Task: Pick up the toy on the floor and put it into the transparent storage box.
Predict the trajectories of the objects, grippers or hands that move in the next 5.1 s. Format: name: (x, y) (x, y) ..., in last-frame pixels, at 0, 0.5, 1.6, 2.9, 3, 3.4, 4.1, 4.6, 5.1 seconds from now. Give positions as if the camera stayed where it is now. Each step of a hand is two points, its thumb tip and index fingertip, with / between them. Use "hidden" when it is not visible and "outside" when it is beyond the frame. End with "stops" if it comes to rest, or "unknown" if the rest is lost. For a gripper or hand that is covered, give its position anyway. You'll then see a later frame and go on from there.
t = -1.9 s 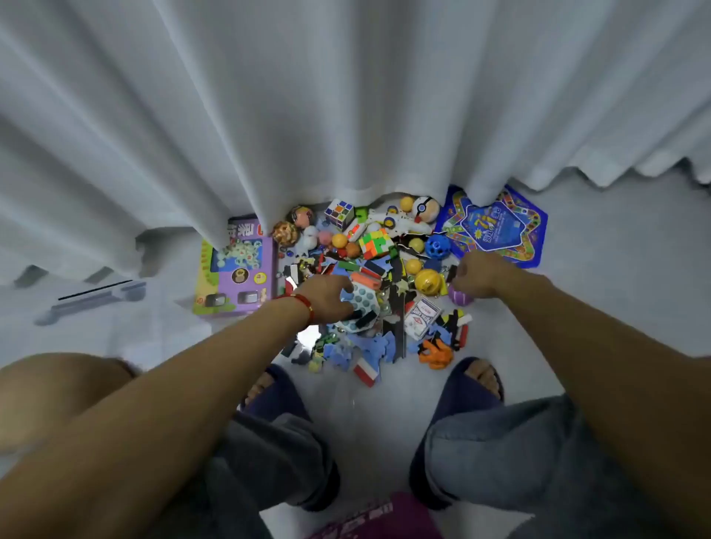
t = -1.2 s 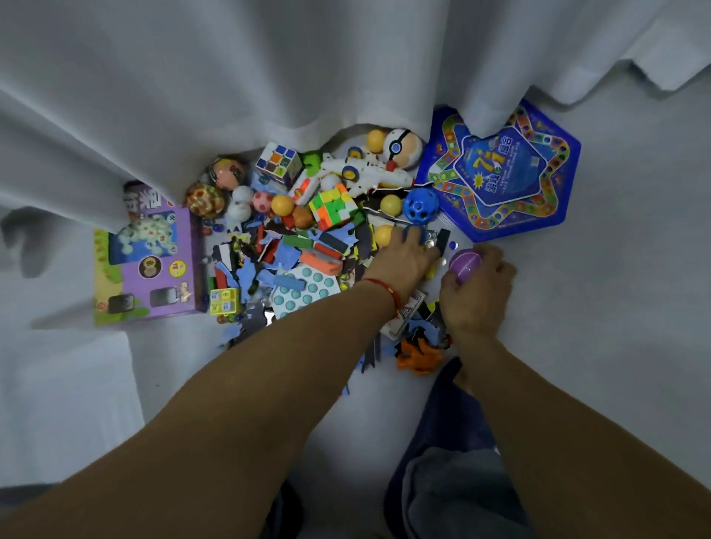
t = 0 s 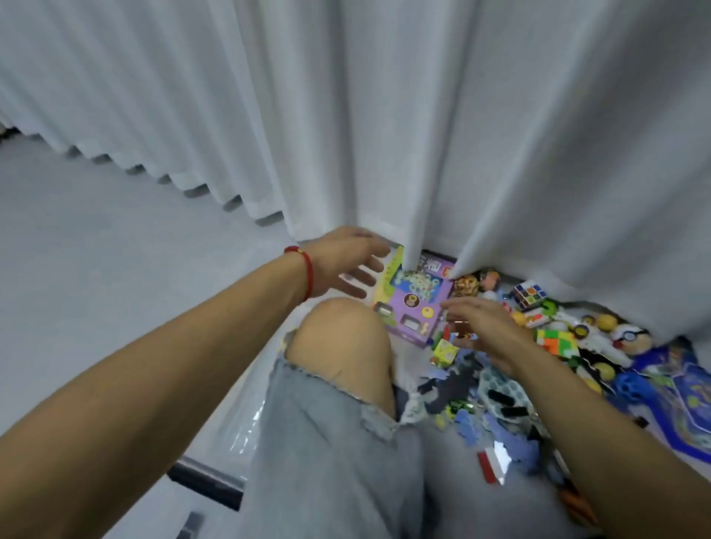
teal octagonal pop-it toy: (503, 396) (503, 396) (520, 391) (282, 386) stops
green and orange puzzle cube: (558, 343) (558, 343) (558, 343) (558, 343) (558, 343) (558, 343) (570, 342) (561, 321) (551, 294)
blue ball with holes: (631, 388) (631, 388) (631, 388) hidden hidden hidden (617, 392) (587, 401) (545, 352)
left hand: (386, 249)/(387, 257) (506, 386)/(494, 375) (494, 391)/(499, 381) (292, 313)/(288, 314) (324, 276)/(328, 278) (555, 293)/(543, 298) (577, 376)/(571, 342) (560, 349)/(582, 331) (547, 309)/(554, 280)
right hand: (448, 308)/(439, 307) (574, 422)/(568, 421) (541, 408)/(542, 401) (369, 298)/(361, 299) (396, 298)/(388, 299) (578, 349)/(572, 359) (610, 396)/(641, 381) (618, 393)/(639, 380) (604, 339)/(589, 339)

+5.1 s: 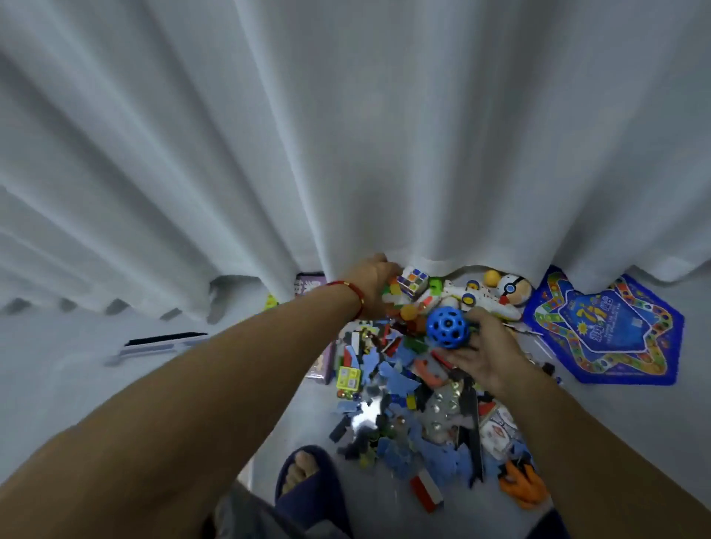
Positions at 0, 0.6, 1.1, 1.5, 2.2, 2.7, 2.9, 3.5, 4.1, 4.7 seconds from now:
green and orange puzzle cube: (396, 291) (39, 517) outside outside outside outside outside outside hidden hidden
blue ball with holes: (448, 327) (226, 396) stops
small yellow cube: (349, 380) (349, 380) (349, 380) (349, 380) (352, 380) (364, 375) (356, 347) (121, 403) hidden hidden
salmon orange block: (429, 372) (429, 372) (429, 372) (429, 372) (416, 371) (348, 365) (317, 362) (208, 352) (198, 376) (189, 397)
left hand: (397, 309)/(399, 272) (71, 477)/(67, 462) (228, 335)/(237, 335) (384, 408)/(375, 403) (343, 387)/(354, 361) (371, 378)/(355, 355) (364, 352)/(351, 328) (76, 422)/(82, 423) (284, 320)/(290, 329) (374, 449)/(355, 421)
right hand: (461, 316)/(451, 319) (120, 390)/(140, 391) (350, 355)/(356, 366) (493, 421)/(491, 419) (431, 378)/(433, 357) (427, 384)/(415, 351) (428, 375)/(428, 351) (155, 373)/(151, 375) (418, 374)/(421, 357) (441, 468)/(435, 439)

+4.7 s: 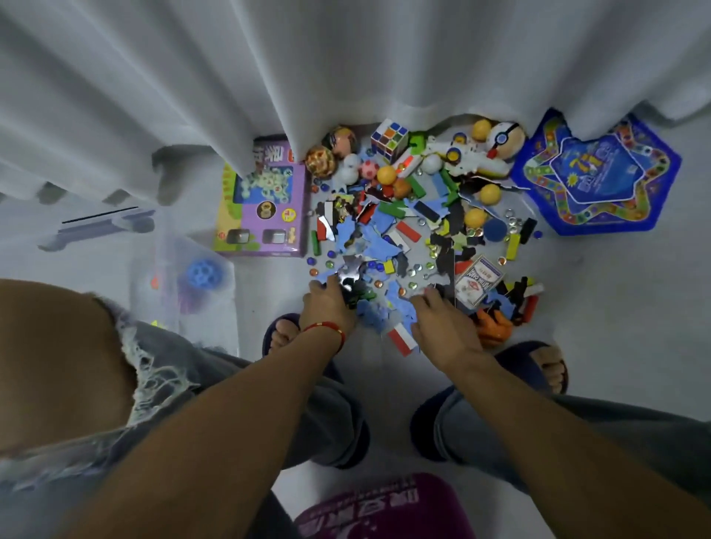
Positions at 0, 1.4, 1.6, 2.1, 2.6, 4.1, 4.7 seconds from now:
bunch of blue jigsaw pieces: (402, 307) (420, 312) (419, 313) (438, 309) (123, 167) hidden hidden
small bunch of blue and black jigsaw pieces: (370, 312) (382, 322) (383, 323) (381, 303) (1, 110) hidden hidden
playing card box: (477, 283) (477, 283) (477, 283) (477, 283) hidden (462, 283) (449, 272)
long black flat piece: (448, 270) (448, 270) (448, 270) (448, 270) hidden (448, 294) (402, 246)
left hand: (355, 311)/(336, 288) (373, 332)/(365, 302) (369, 324)/(377, 296) (366, 316)/(375, 286) outside (458, 310)/(461, 294) (418, 258)/(402, 243)
right hand: (419, 321)/(415, 297) (412, 329)/(438, 306) (414, 334)/(436, 309) (422, 312)/(420, 311) (138, 212)/(115, 197) (467, 299)/(494, 258) (446, 266)/(464, 259)

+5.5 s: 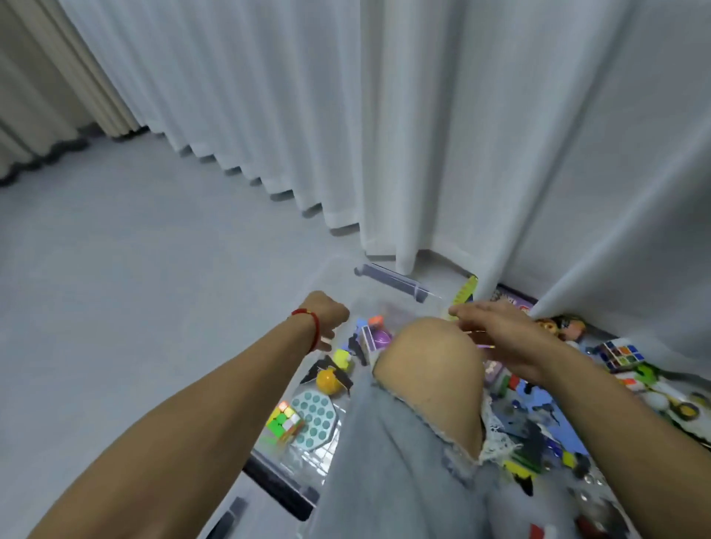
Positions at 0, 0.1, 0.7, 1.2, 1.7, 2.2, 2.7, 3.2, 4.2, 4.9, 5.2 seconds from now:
playing card box: (380, 364) (356, 349) stops
orange toy tiger: outside outside outside outside outside (590, 534) (591, 528) (577, 532) (436, 244) (397, 314) (384, 337)
left hand: (343, 318)/(339, 321) (372, 291)/(373, 295) (572, 494)/(565, 482) outside/(615, 535) outside (655, 520)/(648, 529) (664, 523)/(664, 533) outside (478, 224)/(480, 231) (516, 259)/(521, 263) (611, 449)/(608, 454)
right hand: (455, 312)/(447, 316) (493, 335)/(485, 337) outside outside outside (650, 516)/(637, 512) outside outside (506, 312)/(502, 312) (523, 339)/(512, 344) (706, 535)/outside

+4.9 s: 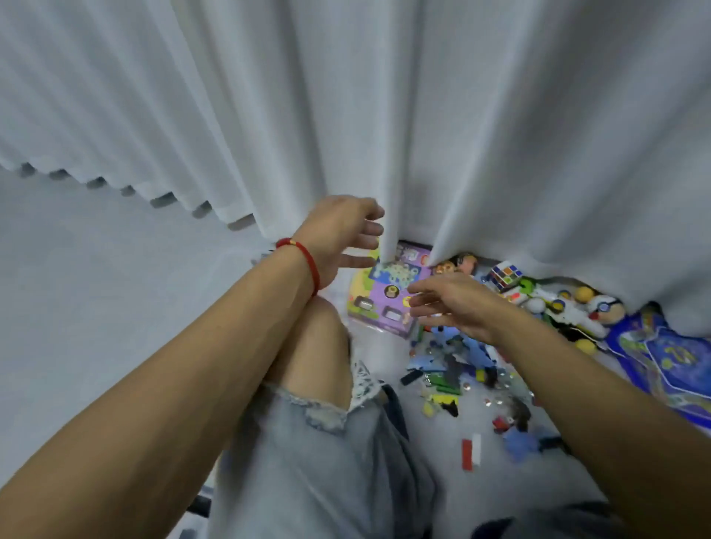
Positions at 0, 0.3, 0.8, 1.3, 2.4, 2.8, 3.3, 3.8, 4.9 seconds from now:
orange toy tiger: (311, 293) (307, 322) stops
red and white domino pair: (471, 452) (471, 452) (477, 447) (484, 433) (238, 269) hidden hidden hidden hidden
blue jigsaw pieces: (520, 443) (520, 443) (526, 441) (533, 430) (296, 236) hidden hidden hidden hidden
black jigsaw piece: (583, 440) (583, 440) (583, 440) (583, 440) (583, 440) (583, 440) (583, 440) (583, 440) (569, 456)
left hand: (378, 215)/(385, 218) (500, 360)/(498, 365) (486, 465)/(469, 431) (498, 454)/(477, 425) (246, 250)/(245, 248) (237, 295)/(241, 296) (539, 287)/(534, 298) (527, 430)/(521, 404) (507, 428)/(511, 419)
right hand: (412, 287)/(407, 295) (578, 403)/(579, 412) (510, 454)/(535, 412) (523, 439)/(530, 419) (282, 248)/(291, 240) (274, 252)/(281, 262) (569, 334)/(567, 342) (570, 442)/(633, 455) (561, 463)/(577, 461)

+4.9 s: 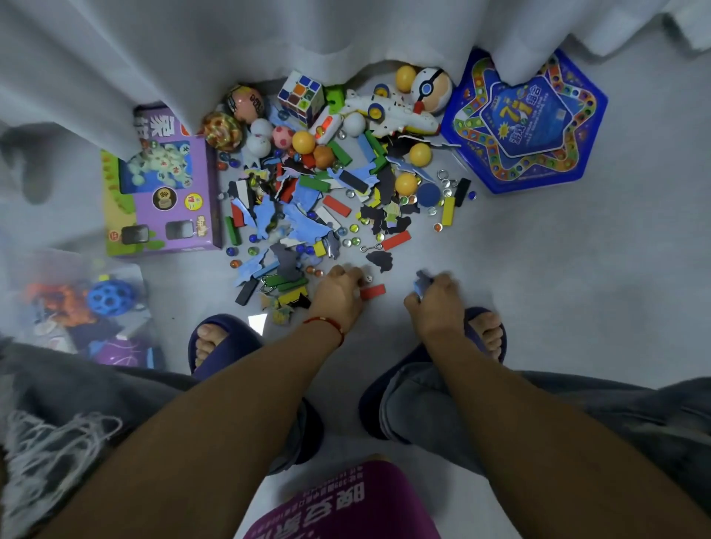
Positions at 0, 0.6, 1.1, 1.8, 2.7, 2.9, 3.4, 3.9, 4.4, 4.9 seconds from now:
black jigsaw piece: (423, 282) (382, 282) outside hidden hidden hidden hidden hidden hidden hidden
red domino: (372, 292) (372, 292) (372, 292) (372, 292) (347, 294) (335, 290) hidden hidden hidden (369, 277)
bunch of green and yellow pieces: (288, 290) (288, 290) (288, 290) (288, 290) (288, 290) (288, 290) (284, 295) (295, 302) (323, 302) (353, 302)
left hand: (356, 294)/(360, 279) (296, 274)/(302, 270) outside unknown
right hand: (416, 295)/(431, 282) (363, 272)/(361, 270) outside outside/(29, 243) (347, 299)/(349, 287) (327, 283)/(320, 282) (296, 306)/(279, 276) (302, 310)/(300, 277) (327, 311)/(315, 299) (353, 283)/(350, 281)

